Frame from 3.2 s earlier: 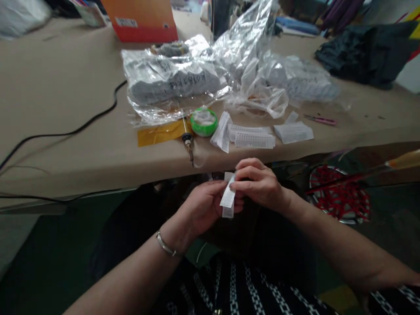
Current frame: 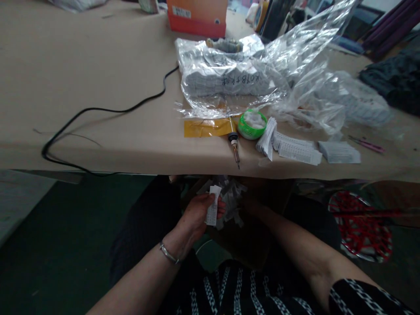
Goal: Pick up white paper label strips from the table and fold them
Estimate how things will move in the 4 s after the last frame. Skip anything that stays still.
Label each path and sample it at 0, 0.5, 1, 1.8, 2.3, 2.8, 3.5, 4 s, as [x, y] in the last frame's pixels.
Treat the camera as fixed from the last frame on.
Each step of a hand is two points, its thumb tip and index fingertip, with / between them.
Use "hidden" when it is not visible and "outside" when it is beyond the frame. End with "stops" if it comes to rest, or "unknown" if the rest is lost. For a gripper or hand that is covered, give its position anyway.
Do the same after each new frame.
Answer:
white paper label strips: [213, 206] [215, 211] [217, 212] [274, 258] [274, 239] [274, 223] [267, 227] [277, 263]
white paper label strip: hidden [303, 167] [297, 144] hidden hidden hidden hidden hidden
left hand: [218, 195]/[220, 199] [223, 200]/[222, 206] [224, 199]/[223, 206] [281, 230]/[281, 245] unknown

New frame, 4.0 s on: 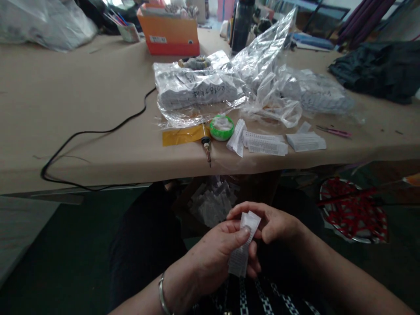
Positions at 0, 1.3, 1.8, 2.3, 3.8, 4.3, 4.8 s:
white paper label strips: [243, 244] [238, 260] [222, 222] [208, 184] [211, 178] hidden hidden
left hand: [251, 227]/[258, 238] [254, 246]/[255, 265] [230, 218]/[236, 240] [210, 184]/[215, 185] [206, 178]/[211, 184] unknown
right hand: [266, 242]/[233, 215] [249, 249]/[239, 224] [222, 214]/[226, 218] [211, 181]/[214, 184] [219, 178]/[219, 180] unknown

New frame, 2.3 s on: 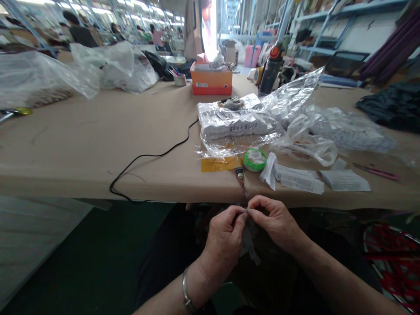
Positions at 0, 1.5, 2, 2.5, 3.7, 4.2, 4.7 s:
white paper label strips: hidden hidden hidden hidden [273, 220] [277, 223] [287, 232]

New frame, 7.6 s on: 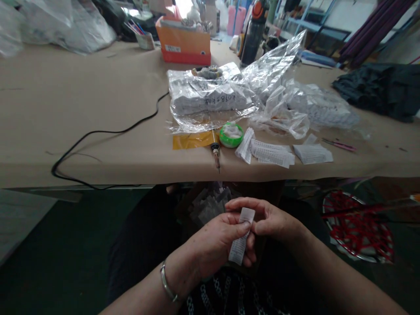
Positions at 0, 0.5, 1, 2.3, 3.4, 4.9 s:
white paper label strips: [241, 236] [242, 240] [233, 231] [217, 179] [213, 186] hidden
left hand: [255, 224]/[255, 240] [255, 229]/[256, 244] [246, 219]/[247, 231] [216, 178]/[220, 183] [210, 194]/[212, 184] [249, 182]/[250, 182]
right hand: [252, 231]/[234, 210] [255, 236]/[236, 220] [242, 219]/[234, 202] [221, 177]/[222, 182] [233, 145]/[229, 135] [270, 166]/[266, 158]

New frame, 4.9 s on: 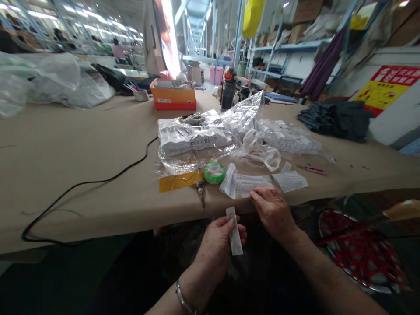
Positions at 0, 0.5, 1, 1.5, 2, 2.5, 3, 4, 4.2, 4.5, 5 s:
white paper label strips: [234, 231] [235, 237] [242, 250] [241, 247] [241, 251] [237, 252] [237, 255] [229, 294] [231, 302] [226, 307] outside
left hand: [236, 219]/[238, 218] [239, 225]/[239, 227] [246, 232]/[250, 233] [247, 232]/[245, 236] [246, 235]/[246, 237] [243, 240]/[246, 239] [241, 239]/[243, 244] [240, 277]/[244, 295] [243, 287]/[247, 300] [240, 286]/[243, 303] [239, 300]/outside
right hand: [255, 199]/[250, 192] [258, 195]/[253, 195] [250, 244]/[244, 252] [286, 199]/[285, 183] [305, 195]/[301, 190] [241, 261]/[234, 266] [242, 268]/[235, 273] [240, 284]/[224, 261] [241, 291]/[229, 278] [232, 282]/[221, 260] [233, 298]/[223, 279]

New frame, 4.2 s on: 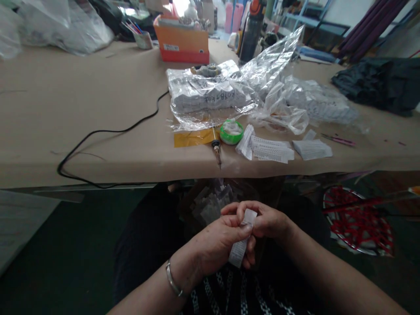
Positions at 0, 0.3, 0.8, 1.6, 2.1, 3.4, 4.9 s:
white paper label strips: [243, 238] [238, 241] [236, 254] [235, 258] [234, 260] [218, 214] [220, 175]
left hand: [255, 228]/[256, 239] [252, 228]/[252, 240] [250, 237]/[250, 253] [251, 245]/[251, 255] [247, 241]/[247, 258] [229, 211]/[230, 225] [216, 173]/[219, 178]
right hand: [252, 231]/[241, 222] [244, 225]/[233, 209] [243, 236]/[234, 223] [243, 244]/[235, 228] [243, 243]/[235, 221] [221, 208]/[222, 212] [223, 172]/[223, 176]

